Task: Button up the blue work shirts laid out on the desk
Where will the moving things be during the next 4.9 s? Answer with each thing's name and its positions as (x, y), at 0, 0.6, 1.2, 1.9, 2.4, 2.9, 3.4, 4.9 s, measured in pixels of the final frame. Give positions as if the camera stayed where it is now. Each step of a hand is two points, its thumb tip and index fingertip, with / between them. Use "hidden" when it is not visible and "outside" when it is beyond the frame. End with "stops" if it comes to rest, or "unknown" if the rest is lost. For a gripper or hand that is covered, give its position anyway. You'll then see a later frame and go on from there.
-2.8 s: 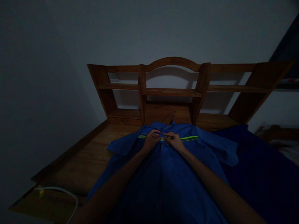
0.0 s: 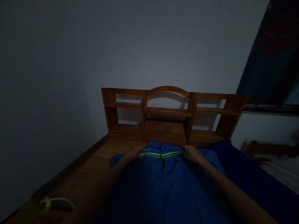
blue work shirt with neon yellow stripes: (163, 187) (163, 170) (163, 170) (164, 165) (165, 162) stops
right hand: (184, 154)/(180, 149) (175, 147)/(175, 137) (170, 154)/(169, 147) (171, 151)/(168, 149) (169, 149)/(166, 148) stops

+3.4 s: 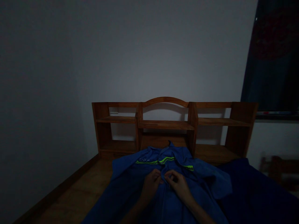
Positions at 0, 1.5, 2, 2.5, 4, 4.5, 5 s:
blue work shirt with neon yellow stripes: (164, 198) (163, 197) (163, 198) (163, 199) (165, 212) (162, 217) (163, 214)
left hand: (162, 175)/(162, 176) (162, 176)/(158, 176) (162, 178)/(157, 175) (163, 179)/(157, 174) (162, 176)/(161, 177) (160, 176)/(160, 178) (161, 189)/(158, 192)
right hand: (166, 177)/(165, 176) (165, 177)/(164, 178) (165, 177)/(164, 177) (165, 176)/(165, 178) (172, 170)/(169, 167) unknown

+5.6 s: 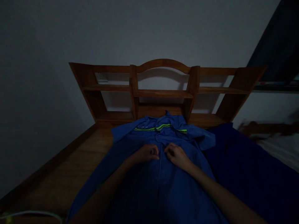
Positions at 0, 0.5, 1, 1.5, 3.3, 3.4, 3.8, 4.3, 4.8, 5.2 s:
left hand: (159, 159)/(157, 156) (158, 156)/(157, 154) (160, 155)/(158, 153) (160, 152)/(160, 152) unknown
right hand: (169, 153)/(164, 153) (167, 154)/(163, 151) (165, 153)/(161, 153) (164, 150)/(162, 151) (162, 153)/(163, 152) stops

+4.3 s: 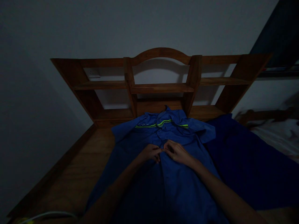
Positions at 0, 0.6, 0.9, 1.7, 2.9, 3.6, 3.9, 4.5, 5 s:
blue work shirt with neon yellow stripes: (162, 155) (162, 156) (163, 156) (163, 156) (162, 155) (162, 154) (162, 154) (161, 164) (163, 164)
left hand: (165, 150)/(162, 155) (163, 152)/(162, 155) (163, 153)/(162, 156) (163, 153)/(162, 147) (163, 149)/(164, 150) (162, 147)/(163, 148) (162, 148)/(163, 148) (159, 177)/(164, 176) (162, 181)/(165, 180)
right hand: (166, 151)/(165, 150) (165, 151)/(166, 151) (167, 151)/(166, 151) (168, 153)/(166, 151) (166, 154)/(166, 150) (165, 151)/(164, 147) (164, 152)/(165, 147) (174, 187)/(170, 189) (174, 187)/(167, 182)

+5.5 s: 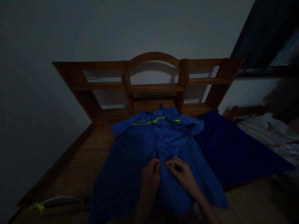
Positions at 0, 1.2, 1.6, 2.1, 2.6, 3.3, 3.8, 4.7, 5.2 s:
left hand: (158, 164)/(163, 164) (164, 164)/(164, 165) (161, 166)/(160, 168) (160, 164)/(156, 163) (160, 166)/(158, 168) (163, 166)/(161, 161) (163, 166)/(165, 165) stops

